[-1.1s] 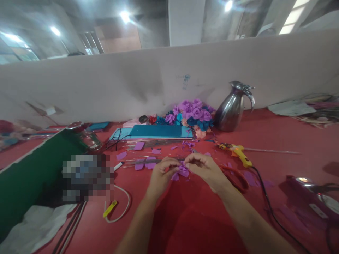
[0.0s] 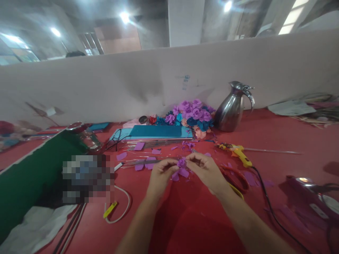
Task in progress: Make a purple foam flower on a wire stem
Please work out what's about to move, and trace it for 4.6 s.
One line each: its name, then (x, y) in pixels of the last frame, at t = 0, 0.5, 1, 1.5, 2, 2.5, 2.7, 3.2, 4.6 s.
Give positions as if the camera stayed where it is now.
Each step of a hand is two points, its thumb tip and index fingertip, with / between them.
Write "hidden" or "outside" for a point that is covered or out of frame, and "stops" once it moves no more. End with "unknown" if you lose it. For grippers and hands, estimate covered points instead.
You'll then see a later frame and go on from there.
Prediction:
purple foam flower on wire stem: (182, 163) (179, 161) (177, 161) (156, 152) (161, 160) (145, 157) (136, 154) (136, 165) (175, 163)
left hand: (179, 168)/(179, 165) (179, 167)/(177, 164) (179, 168)/(178, 165) (164, 159)/(161, 162) (166, 169)/(164, 168) (151, 165)/(147, 166) (144, 165)/(140, 168) (149, 164)/(151, 167) (173, 171)/(178, 173)
right hand: (184, 162)/(184, 164) (187, 160)/(186, 156) (180, 168)/(175, 170) (189, 162)/(184, 162) (175, 175)/(171, 166) (186, 161)/(184, 166) (188, 157)/(190, 167) (180, 168)/(175, 166) (177, 170)/(175, 171)

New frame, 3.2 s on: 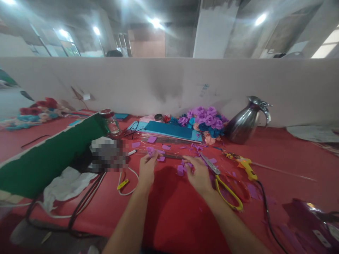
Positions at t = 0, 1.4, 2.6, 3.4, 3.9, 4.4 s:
purple foam flower on wire stem: (150, 151) (184, 157) (182, 156) (177, 160) stops
left hand: (161, 153)/(161, 156) (180, 163)/(185, 166) (177, 161)/(179, 159) (174, 163)/(176, 162) (177, 160)/(178, 161) (176, 161)/(177, 160)

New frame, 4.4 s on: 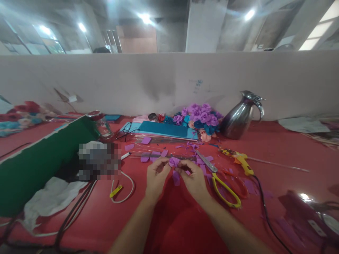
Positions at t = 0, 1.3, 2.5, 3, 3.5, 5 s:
purple foam flower on wire stem: (174, 162) (175, 160) (162, 151) (143, 141) (171, 148) (178, 150)
yellow hot glue gun: (242, 159) (242, 159) (242, 159) (240, 159) hidden (200, 158)
left hand: (172, 163)/(172, 162) (169, 162)/(170, 166) (163, 156)/(162, 161) (150, 147)/(149, 152) (176, 156)/(173, 159) (179, 158)/(176, 162)
right hand: (177, 168)/(177, 168) (179, 166)/(178, 166) (211, 147)/(209, 147) (241, 164)/(242, 160) unknown

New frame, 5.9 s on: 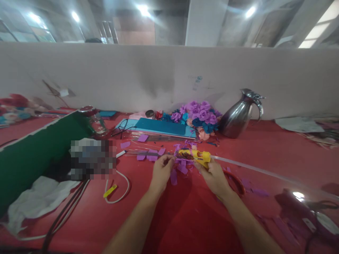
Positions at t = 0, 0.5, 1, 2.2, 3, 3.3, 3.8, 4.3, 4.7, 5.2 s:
purple foam flower on wire stem: (176, 149) (177, 149) (165, 142) (94, 146) (128, 137) (133, 137) (149, 141) (161, 148) stops
yellow hot glue gun: (201, 157) (201, 157) (222, 149) (228, 157) stops
stack of purple foam petals: (162, 151) (162, 151) (162, 151) (162, 151) (161, 152) (160, 153) (164, 152) (174, 163) stops
left hand: (177, 158)/(176, 162) (177, 157)/(175, 162) (166, 152)/(165, 153) (111, 146)/(108, 150) (135, 145)/(133, 146) (140, 145)/(138, 146) (159, 149)/(155, 149) (176, 161)/(171, 160) (175, 160)/(172, 160) (174, 157)/(171, 158)

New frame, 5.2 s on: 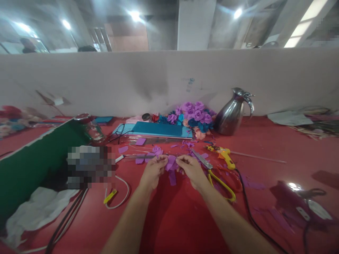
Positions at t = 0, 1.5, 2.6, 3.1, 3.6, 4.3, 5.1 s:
purple foam flower on wire stem: (157, 151) (155, 152) (143, 154) (146, 156) (144, 156) (146, 156) (148, 156)
scissors with yellow and red handles: (212, 171) (212, 171) (216, 170) (202, 190) (191, 200) (192, 197) (193, 195)
stack of purple foam petals: (171, 163) (176, 159) (167, 151) (159, 152) (163, 154) (167, 156) (169, 157)
left hand: (171, 158)/(169, 159) (172, 158)/(165, 163) (163, 156)/(158, 154) (163, 158)/(155, 160) (167, 157)/(161, 158) (170, 160)/(163, 162) (173, 160)/(164, 164)
right hand: (176, 160)/(176, 163) (186, 165)/(183, 160) (219, 178)/(214, 165) (212, 198)/(197, 206) (199, 205)/(186, 216) (197, 201)/(186, 210) (197, 195)/(185, 204)

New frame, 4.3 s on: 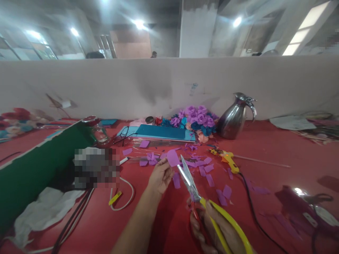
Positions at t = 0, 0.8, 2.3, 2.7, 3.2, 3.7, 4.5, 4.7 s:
purple foam flower on wire stem: (151, 158) (154, 158) (157, 155) (170, 151) (167, 147) (160, 144) (173, 150) (175, 151)
scissors with yellow and red handles: (198, 198) (199, 197) (215, 174) stops
stack of purple foam petals: (172, 158) (175, 159) (168, 161) (175, 164) (175, 164) (166, 163) (164, 155) (164, 155)
left hand: (175, 162)/(168, 163) (178, 162)/(169, 165) (169, 163)/(166, 160) (176, 163)/(173, 160) (171, 157)/(170, 159) (164, 154)/(164, 156) (176, 163)/(173, 160) (177, 163)/(174, 162)
right hand: (203, 203)/(192, 212) (203, 197)/(190, 207) (189, 169)/(185, 162) (181, 164)/(180, 165) (180, 168)/(179, 161) (169, 167)/(168, 166) (177, 160)/(177, 161) (178, 159)/(178, 161)

